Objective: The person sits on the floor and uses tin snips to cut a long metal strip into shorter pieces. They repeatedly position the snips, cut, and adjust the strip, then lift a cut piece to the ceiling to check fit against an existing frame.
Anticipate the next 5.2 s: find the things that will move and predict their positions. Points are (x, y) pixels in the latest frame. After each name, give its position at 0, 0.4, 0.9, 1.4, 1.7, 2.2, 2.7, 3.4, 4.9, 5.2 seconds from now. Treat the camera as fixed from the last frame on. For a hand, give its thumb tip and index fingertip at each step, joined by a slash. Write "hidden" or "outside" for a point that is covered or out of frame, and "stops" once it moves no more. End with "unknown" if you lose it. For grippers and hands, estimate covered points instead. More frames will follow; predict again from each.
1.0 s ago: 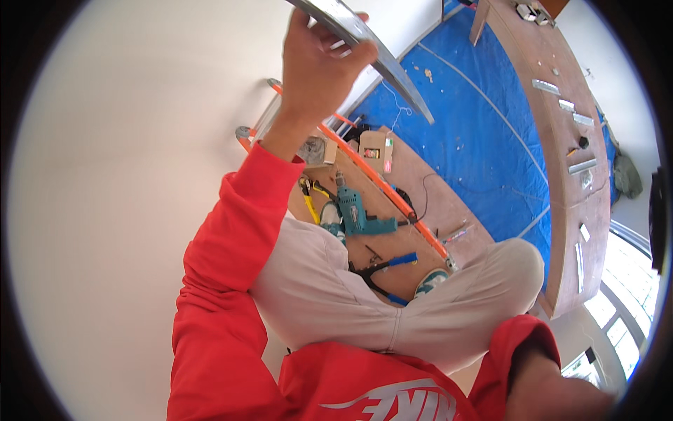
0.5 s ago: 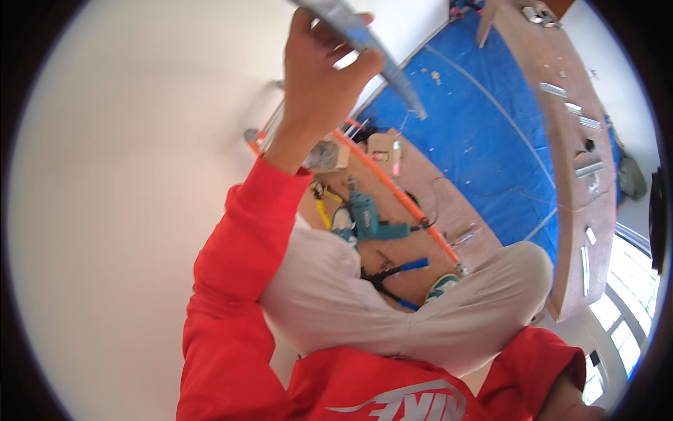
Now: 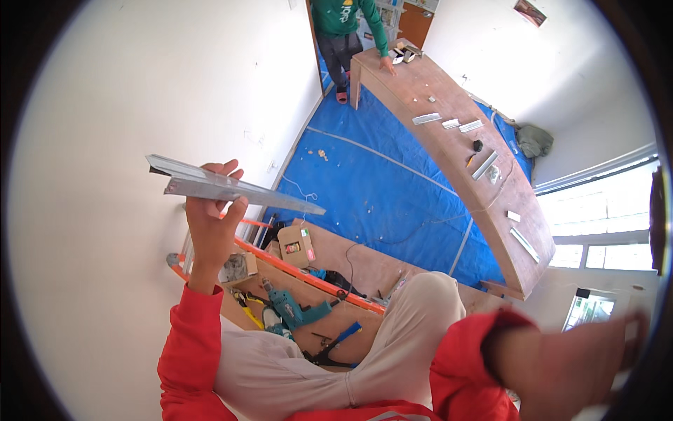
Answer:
long silver metal channel strip: (231, 191) (231, 188) (186, 203) (172, 197) (160, 200) (160, 192) (138, 190) (143, 172) (177, 191) (165, 193)
left hand: (241, 199)/(220, 164) (238, 201)/(213, 155) (138, 217)/(151, 162) (293, 229)/(276, 188) (288, 223)/(263, 184) (279, 210)/(252, 184) (222, 187)/(191, 169) (217, 189)/(188, 175) (211, 190)/(190, 154) (198, 198)/(184, 154)

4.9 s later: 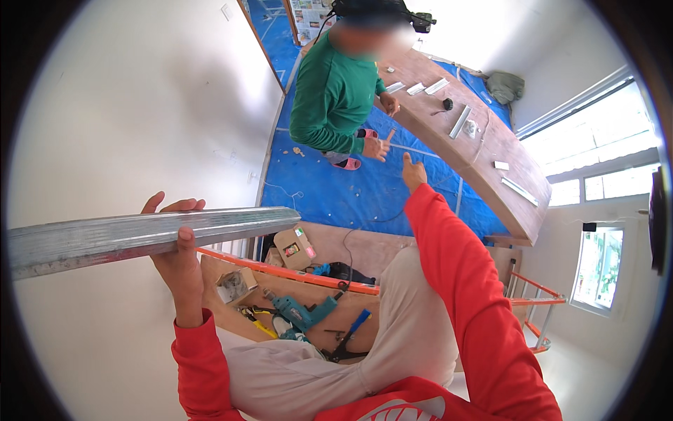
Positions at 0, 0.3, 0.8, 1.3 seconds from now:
long silver metal channel strip: (158, 233) (146, 239) (86, 267) hidden
left hand: (188, 224)/(161, 193) (176, 236)/(155, 194) (182, 246)/(151, 220) unknown
right hand: (404, 151)/(415, 165) (398, 156)/(407, 163) (427, 143)/(422, 144) (377, 143)/(369, 138)

